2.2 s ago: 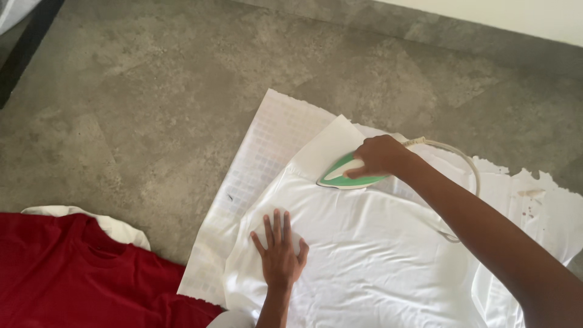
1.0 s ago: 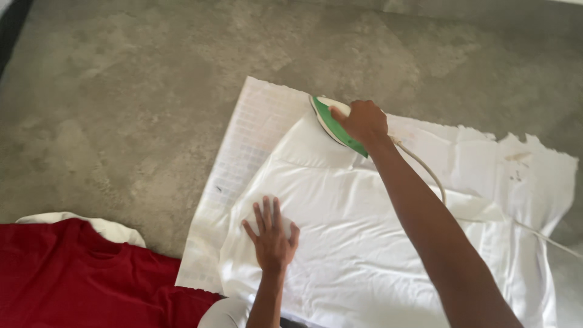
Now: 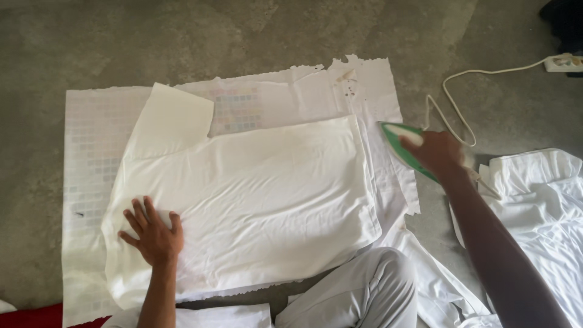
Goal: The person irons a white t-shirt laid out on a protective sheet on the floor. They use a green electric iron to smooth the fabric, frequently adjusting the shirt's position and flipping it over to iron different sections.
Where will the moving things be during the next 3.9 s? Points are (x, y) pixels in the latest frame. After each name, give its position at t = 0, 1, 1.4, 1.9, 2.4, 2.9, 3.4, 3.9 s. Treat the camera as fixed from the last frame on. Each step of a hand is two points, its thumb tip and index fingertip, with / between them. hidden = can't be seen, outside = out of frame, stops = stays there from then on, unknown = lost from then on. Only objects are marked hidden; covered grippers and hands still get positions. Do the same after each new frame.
green and white electric iron: (412, 149) (303, 200) (314, 200) (312, 186) (338, 174) (319, 220) (244, 239) (171, 239)
left hand: (172, 215)/(146, 198) (174, 211)/(147, 196) (180, 209)/(147, 195) (179, 211)/(146, 196) (177, 211)/(144, 196) (167, 220)/(143, 197) (134, 286)/(92, 259) (114, 283)/(93, 262)
right hand: (392, 139)/(414, 146) (289, 208)/(306, 188) (298, 205)/(316, 194) (298, 187)/(321, 175) (322, 178)/(341, 169) (310, 229)/(326, 213) (249, 240)/(239, 220) (173, 235)/(161, 220)

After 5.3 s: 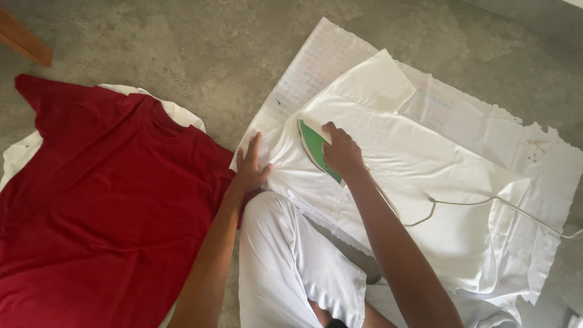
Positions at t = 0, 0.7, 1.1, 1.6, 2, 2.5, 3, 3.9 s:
green and white electric iron: (321, 149) (498, 237) (443, 211) (469, 208) (402, 218) (464, 194) (496, 202) (452, 216)
left hand: (272, 166)/(262, 134) (277, 165)/(274, 139) stops
right hand: (324, 147)/(321, 132) (503, 239)/(505, 225) (451, 219)/(448, 201) (465, 197)/(474, 206) (397, 206)/(412, 225) (472, 170)/(477, 193) (513, 179)/(510, 203) (449, 210)/(456, 214)

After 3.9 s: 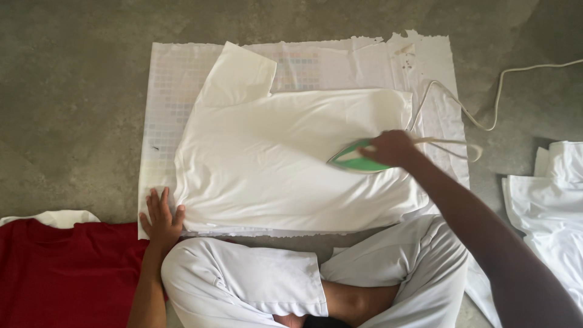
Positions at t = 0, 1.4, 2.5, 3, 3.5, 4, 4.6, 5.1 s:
green and white electric iron: (363, 157) (251, 165) (410, 146) (363, 184) (337, 201) (386, 170) (410, 165) (406, 168)
white t-shirt: (291, 158) (291, 158) (291, 158) (291, 158) (291, 158) (297, 157) (307, 147) (288, 152)
left hand: (183, 204)/(166, 186) (181, 209)/(166, 191) (182, 206)/(166, 190) (182, 207)/(166, 190) (181, 206)/(166, 190) (185, 184)/(175, 182) (202, 137)/(184, 123) (351, 113)/(356, 97)
right hand: (355, 154)/(368, 152) (244, 154)/(244, 142) (407, 144)/(409, 133) (357, 191)/(370, 182) (327, 210)/(346, 201) (382, 168)/(397, 167) (417, 159)/(429, 166) (413, 170)/(427, 173)

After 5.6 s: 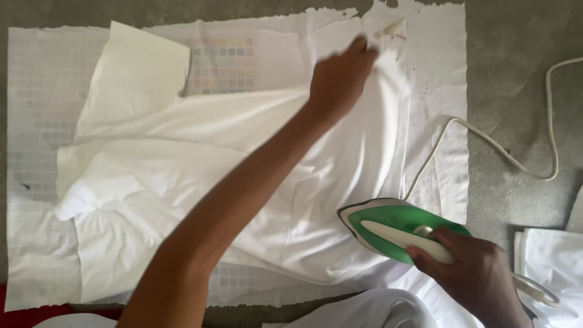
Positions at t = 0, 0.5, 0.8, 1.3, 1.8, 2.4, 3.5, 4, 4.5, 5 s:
green and white electric iron: (401, 233) (399, 236) (466, 236) (490, 216) (458, 185) (323, 203) (308, 253) (206, 247) (145, 252) (109, 252)
white t-shirt: (241, 173) (254, 138) (258, 142) (252, 143) (256, 137) (224, 124) (201, 150) (203, 156) (225, 140) (212, 147)
left hand: (368, 66)/(363, 63) (365, 51)/(368, 36) (365, 212)/(367, 185) (403, 213)/(407, 206) (199, 175)/(191, 169) (52, 96)/(45, 107) (136, 225)/(154, 209) (116, 228)/(84, 204) (113, 169)/(107, 163) (51, 195)/(55, 187)
right hand: (412, 251)/(426, 246) (411, 255)/(427, 249) (480, 247)/(499, 251) (521, 220)/(529, 235) (486, 182)/(502, 188) (331, 199)/(360, 209) (309, 247)/(346, 261) (180, 246)/(228, 231) (117, 261)/(164, 232) (75, 263)/(135, 236)

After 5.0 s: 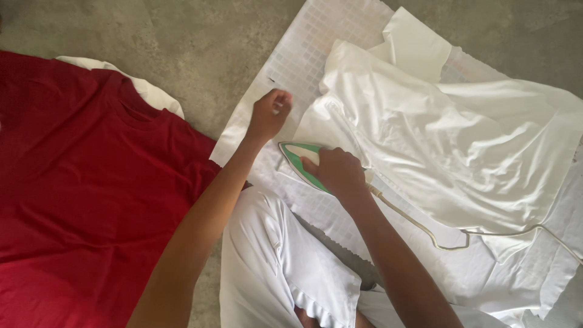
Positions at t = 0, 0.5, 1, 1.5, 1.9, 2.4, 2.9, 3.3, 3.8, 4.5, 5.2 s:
green and white electric iron: (312, 167) (314, 167) (316, 179) (328, 163) (336, 150) (323, 150) (347, 186) (383, 222) (569, 267) outside outside
white t-shirt: (437, 141) (437, 141) (437, 141) (437, 141) (437, 141) (437, 141) (437, 141) (437, 141) (438, 145) (420, 142) (409, 151)
left hand: (290, 101)/(290, 96) (268, 168)/(265, 131) (270, 164)/(270, 145) (285, 166)/(277, 158) (280, 179)/(272, 165) (279, 180)/(271, 167) (278, 177)/(271, 162) (276, 163)/(270, 153) (321, 190)/(334, 187) (451, 242)/(481, 233) (500, 279)/(519, 275)
right hand: (296, 161)/(325, 166) (298, 156)/(324, 161) (300, 166)/(326, 172) (319, 137)/(343, 152) (328, 126)/(350, 141) (316, 127)/(334, 140) (338, 170)/(358, 180) (374, 198)/(390, 206) outside outside outside

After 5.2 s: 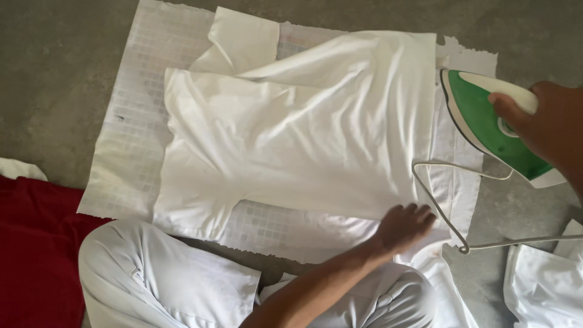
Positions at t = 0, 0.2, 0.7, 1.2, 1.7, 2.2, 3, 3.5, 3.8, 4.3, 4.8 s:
green and white electric iron: (499, 126) (453, 132) (344, 185) (349, 192) (327, 212) (364, 198) (328, 186) (259, 171) (248, 148) (199, 162) (211, 146)
white t-shirt: (296, 135) (294, 141) (298, 135) (296, 141) (297, 135) (299, 136) (304, 137) (302, 135) (308, 130) (301, 134) (295, 135)
left hand: (415, 228)/(428, 217) (413, 240)/(423, 235) (186, 175)/(160, 161) (174, 188)/(169, 181) (182, 190)/(169, 174) (179, 191)/(166, 179) (185, 194)/(174, 178) (188, 171)/(177, 168) (182, 190)/(182, 189) (175, 205)/(179, 197) (170, 210)/(174, 200)
right hand: (493, 96)/(529, 114) (444, 114)/(477, 130) (333, 186)/(355, 179) (331, 189)/(358, 183) (308, 211)/(336, 212) (347, 197)/(372, 199) (307, 185)/(337, 183) (249, 171)/(254, 154) (236, 132)/(242, 121) (185, 156)/(185, 144) (196, 130)/(204, 118)

